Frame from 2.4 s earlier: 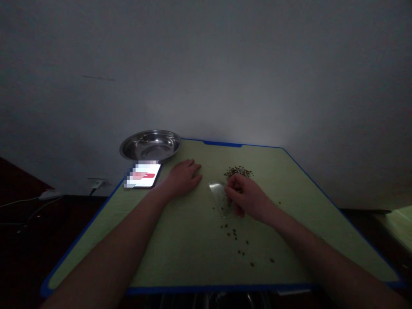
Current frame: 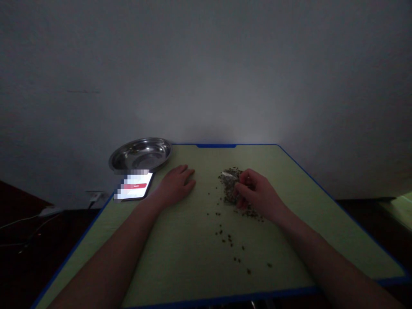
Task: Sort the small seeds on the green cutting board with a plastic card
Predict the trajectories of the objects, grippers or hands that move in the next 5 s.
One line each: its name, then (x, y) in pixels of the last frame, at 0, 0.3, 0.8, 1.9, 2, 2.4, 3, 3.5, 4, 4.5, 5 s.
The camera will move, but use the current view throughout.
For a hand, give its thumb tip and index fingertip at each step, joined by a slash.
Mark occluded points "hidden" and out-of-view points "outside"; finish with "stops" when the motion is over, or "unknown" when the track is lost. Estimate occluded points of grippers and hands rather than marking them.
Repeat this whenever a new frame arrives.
clear plastic card: (230, 188) (228, 191) (232, 191) (234, 187) (237, 188) (240, 188) (245, 186) (244, 216) (240, 203) (224, 186) (208, 183)
right hand: (234, 187)/(241, 188) (234, 189)/(241, 189) (238, 188)/(245, 188) (240, 189)/(246, 190) (242, 188)/(249, 190) (245, 189)/(251, 192) (250, 186)/(253, 186) (246, 209)/(239, 212) (242, 194)/(239, 198) (228, 180)/(227, 184) (212, 174)/(212, 176)

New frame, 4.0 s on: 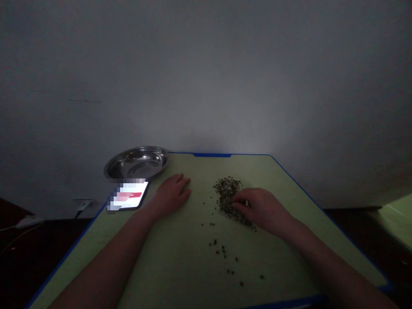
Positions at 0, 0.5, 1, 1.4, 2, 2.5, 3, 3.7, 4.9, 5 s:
clear plastic card: (235, 213) (219, 196) (204, 192) (216, 188) (217, 188) (221, 183) (223, 183) (222, 193) (224, 188) (222, 188)
pile of small mixed seeds: (230, 197) (228, 199) (231, 204) (230, 200) (229, 199) (232, 198) (234, 199) (234, 203) stops
right hand: (236, 204)/(234, 207) (223, 190)/(222, 194) (208, 184)/(208, 186) (221, 179)/(221, 182) (222, 181)/(222, 184) (225, 176)/(225, 180) (228, 176)/(225, 173) (225, 184)/(219, 182) (227, 180)/(221, 179) (225, 179)/(220, 178)

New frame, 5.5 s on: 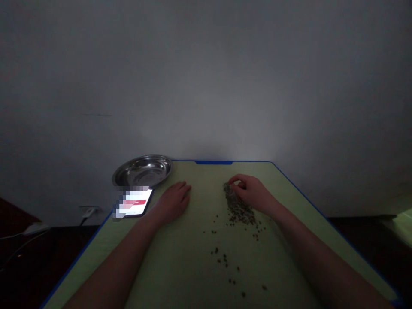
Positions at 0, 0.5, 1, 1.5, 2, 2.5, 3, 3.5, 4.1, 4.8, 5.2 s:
clear plastic card: (230, 194) (239, 205) (263, 240) (244, 204) (237, 207) (219, 198) (220, 197) (222, 199) (224, 200) stops
pile of small mixed seeds: (238, 207) (239, 208) (239, 205) (236, 199) (233, 199) (233, 206) (233, 207) (232, 207) (231, 208) stops
right hand: (232, 188)/(228, 187) (241, 198)/(235, 192) (265, 231)/(262, 236) (244, 199)/(242, 203) (239, 200)/(237, 205) (222, 190)/(219, 192) (225, 189)/(221, 191) (228, 191)/(222, 189) (229, 194)/(223, 190) stops

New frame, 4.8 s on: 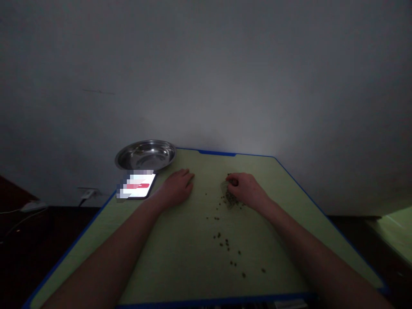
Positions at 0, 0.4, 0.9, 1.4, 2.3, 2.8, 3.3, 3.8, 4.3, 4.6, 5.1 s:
clear plastic card: (226, 191) (225, 191) (225, 192) (223, 193) (220, 194) (231, 200) (230, 200) (235, 196) (209, 184) (203, 189) (209, 218)
pile of small mixed seeds: (232, 197) (232, 198) (232, 198) (232, 199) (234, 193) (235, 189) (235, 190) (236, 192) (241, 190) stops
left hand: (192, 183)/(194, 176) (191, 183)/(194, 177) (191, 184)/(194, 177) (192, 183)/(194, 177) (192, 184)/(194, 177) (191, 184)/(194, 178) (191, 184)/(193, 178) (192, 184)/(194, 178) (186, 183)/(194, 176) stops
right hand: (231, 185)/(224, 181) (230, 185)/(223, 181) (229, 185)/(223, 180) (228, 185)/(222, 180) (223, 186)/(217, 181) (232, 191)/(224, 190) (232, 191)/(224, 192) (235, 187)/(227, 187) (212, 176)/(209, 179) (204, 180)/(201, 182) (209, 206)/(206, 210)

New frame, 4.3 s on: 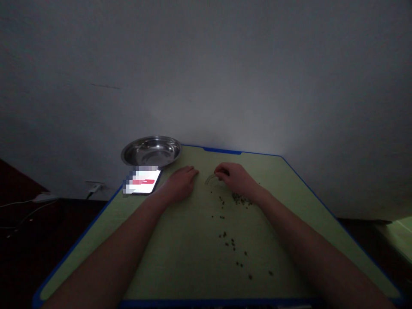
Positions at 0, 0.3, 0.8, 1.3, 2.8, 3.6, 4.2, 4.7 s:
clear plastic card: (214, 182) (208, 186) (215, 216) (239, 239) (240, 258) (238, 279) (240, 283) (260, 238)
small batch of dark green beans: (232, 244) (232, 244) (233, 244) (241, 258) (240, 273) (237, 295) hidden hidden
right hand: (218, 174)/(215, 176) (210, 177)/(207, 179) (215, 204)/(211, 208) (239, 223)/(236, 228) (236, 242)/(239, 243) (231, 262)/(238, 262) (237, 270)/(242, 272) (260, 229)/(258, 236)

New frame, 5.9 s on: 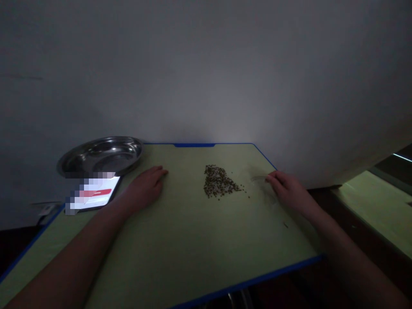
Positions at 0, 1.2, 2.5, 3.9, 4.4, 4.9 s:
clear plastic card: (265, 185) (235, 167) (251, 187) (237, 205) (233, 209) (229, 202)
right hand: (266, 177)/(266, 185) (231, 163)/(236, 167) (249, 182)/(254, 189) (237, 191)/(242, 198) (234, 196)/(239, 203) (228, 187)/(234, 194)

